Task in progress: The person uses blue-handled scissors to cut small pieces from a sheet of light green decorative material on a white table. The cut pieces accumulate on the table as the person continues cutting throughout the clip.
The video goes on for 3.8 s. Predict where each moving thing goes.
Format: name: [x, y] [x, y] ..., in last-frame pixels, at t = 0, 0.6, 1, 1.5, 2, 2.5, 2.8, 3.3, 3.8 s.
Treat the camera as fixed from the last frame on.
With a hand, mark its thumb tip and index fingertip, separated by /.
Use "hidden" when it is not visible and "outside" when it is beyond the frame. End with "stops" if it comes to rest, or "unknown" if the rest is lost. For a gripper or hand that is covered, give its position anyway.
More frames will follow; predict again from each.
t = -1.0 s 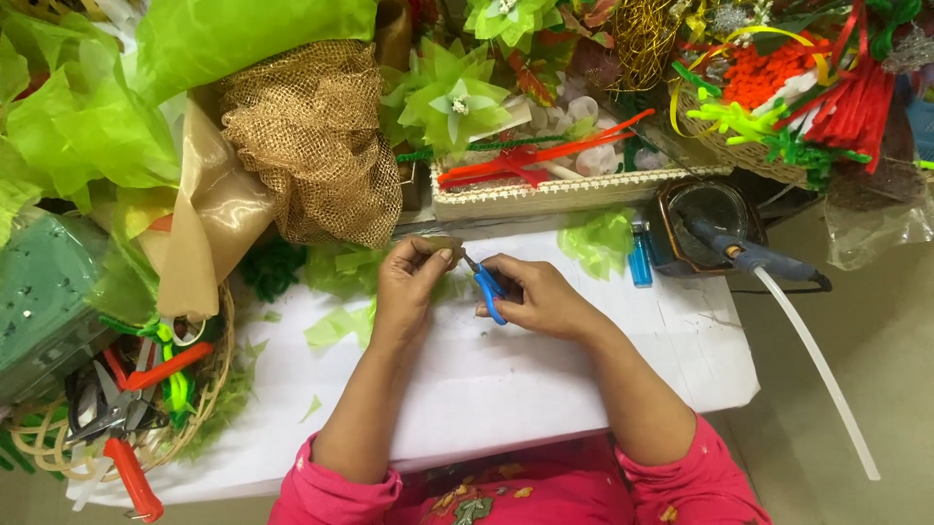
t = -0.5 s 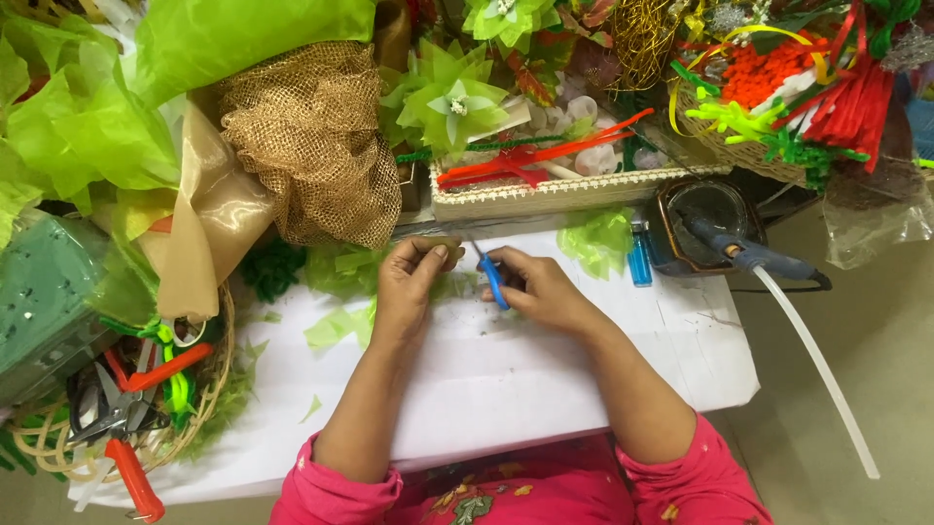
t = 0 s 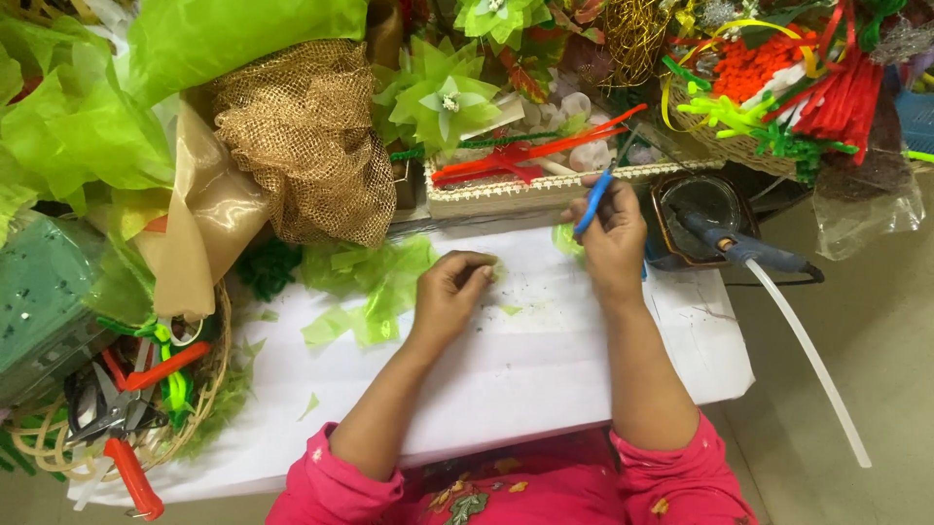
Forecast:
blue-handled scissors: [597, 193] [591, 192] [578, 199] [539, 218] [544, 216] [533, 222] [525, 225] [498, 254] [448, 301]
small light green cut petal: [496, 271] [557, 250] [553, 259] stops
light green fabric scrap: [378, 316] [378, 316] [378, 316] [378, 316] [378, 316] [380, 294] [382, 281] [402, 298] [397, 292]
left hand: [490, 272]/[494, 262] [531, 257]/[537, 245] [547, 291]/[553, 274] [482, 350]/[480, 317] [445, 335]/[432, 317] [409, 292]/[405, 291] [390, 278]/[386, 278] [412, 300]/[409, 295] [399, 293]/[400, 291]
right hand: [575, 200]/[584, 183] [569, 200]/[583, 182] [559, 206]/[572, 187] [536, 241]/[544, 212] [536, 235]/[546, 205] [528, 240]/[534, 209] [525, 245]/[528, 213] [493, 269]/[493, 233] [448, 318]/[439, 273]

